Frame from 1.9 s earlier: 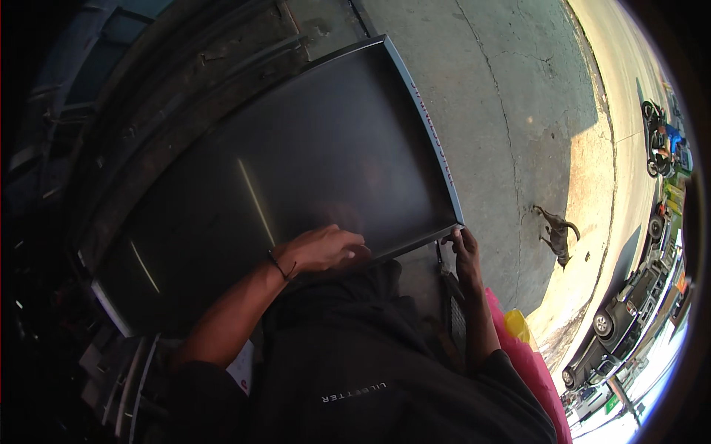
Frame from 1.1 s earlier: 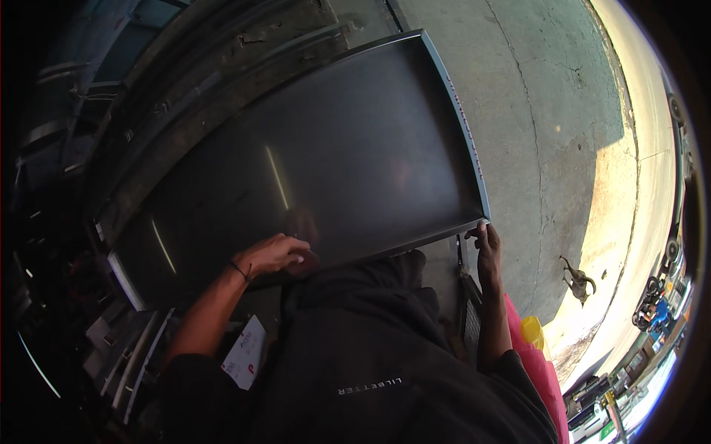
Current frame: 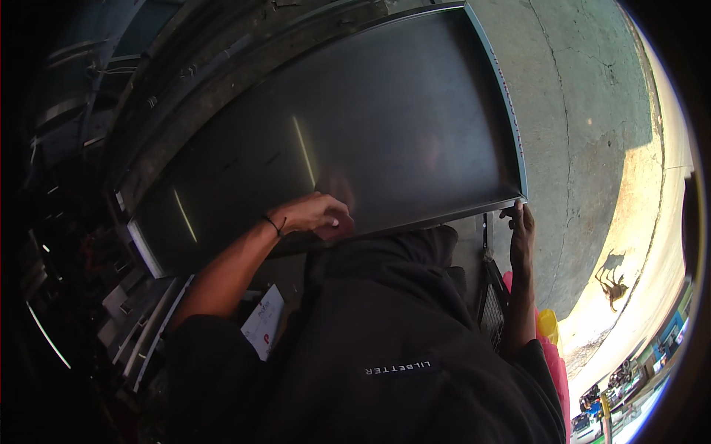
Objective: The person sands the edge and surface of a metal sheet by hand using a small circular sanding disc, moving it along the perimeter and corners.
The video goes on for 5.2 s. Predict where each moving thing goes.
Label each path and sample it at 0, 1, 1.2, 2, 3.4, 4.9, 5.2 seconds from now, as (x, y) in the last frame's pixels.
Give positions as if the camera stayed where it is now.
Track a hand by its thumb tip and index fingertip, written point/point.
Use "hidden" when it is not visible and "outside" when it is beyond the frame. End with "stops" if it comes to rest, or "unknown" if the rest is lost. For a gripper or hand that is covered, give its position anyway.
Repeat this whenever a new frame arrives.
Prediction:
reddish-brown round sanding disc: (334, 226) (380, 216) (376, 217) (456, 198) (468, 190) (489, 184) (439, 197)
left hand: (344, 222)/(352, 217) (388, 212)/(395, 204) (380, 214)/(385, 210) (446, 195)/(452, 191) (467, 189)/(471, 183) (488, 187)/(492, 180) (452, 193)/(455, 187)
right hand: (519, 201)/(505, 207) (518, 202)/(505, 206) (517, 201)/(505, 208) (512, 202)/(502, 208) stops

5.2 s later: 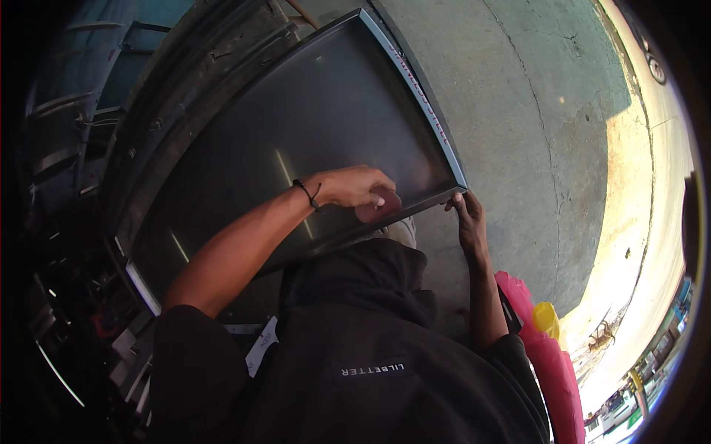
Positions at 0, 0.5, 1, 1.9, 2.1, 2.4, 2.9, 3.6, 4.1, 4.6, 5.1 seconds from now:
reddish-brown round sanding disc: (378, 205) (312, 234) (380, 205) (376, 209) (389, 201) (327, 230) (300, 244) (425, 186) (309, 241) (267, 244) (264, 243)
left hand: (389, 198)/(395, 193) (324, 230)/(327, 228) (381, 204)/(382, 200) (381, 206)/(383, 198) (393, 201)/(396, 192) (336, 225)/(340, 219) (312, 235)/(314, 230) (427, 182)/(432, 174) (313, 235)/(318, 229) (260, 240)/(261, 233) (256, 239)/(258, 234)
right hand: (456, 192)/(447, 199) (457, 193)/(450, 201) (457, 191)/(449, 200) (459, 191)/(450, 202) (460, 193)/(452, 204) (458, 191)/(450, 203) (459, 193)/(452, 204) (455, 192)/(449, 201) (463, 190)/(461, 199) (344, 235)/(346, 229) (353, 232)/(356, 227)

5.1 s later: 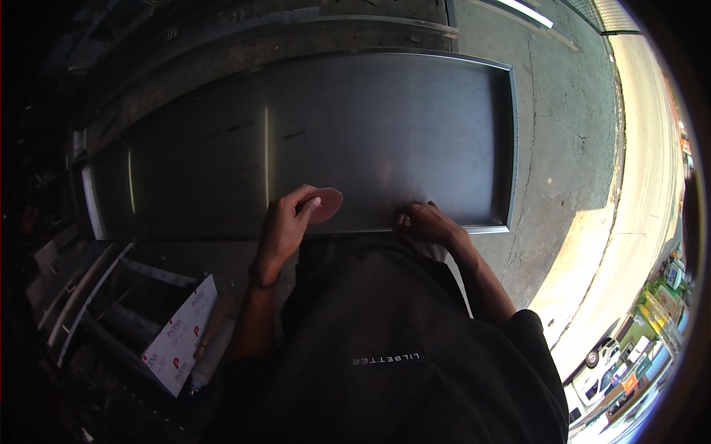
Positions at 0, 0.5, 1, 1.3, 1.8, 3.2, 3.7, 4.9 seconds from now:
reddish-brown round sanding disc: (322, 205) (319, 202) (315, 205) (316, 205) (318, 207) (318, 208) (318, 208) (477, 214)
left hand: (318, 198)/(317, 193) (316, 196)/(315, 191) (312, 198)/(312, 194) (311, 198)/(313, 194) (314, 198)/(313, 196) (315, 197)/(314, 198) (315, 197)/(314, 199) (483, 211)/(486, 211)
right hand: (399, 226)/(399, 222) (414, 218)/(413, 223) (428, 211)/(430, 221) (432, 208)/(439, 223) (442, 207)/(451, 225) (479, 201)/(489, 221) (483, 206)/(494, 216) (487, 228)/(488, 214)

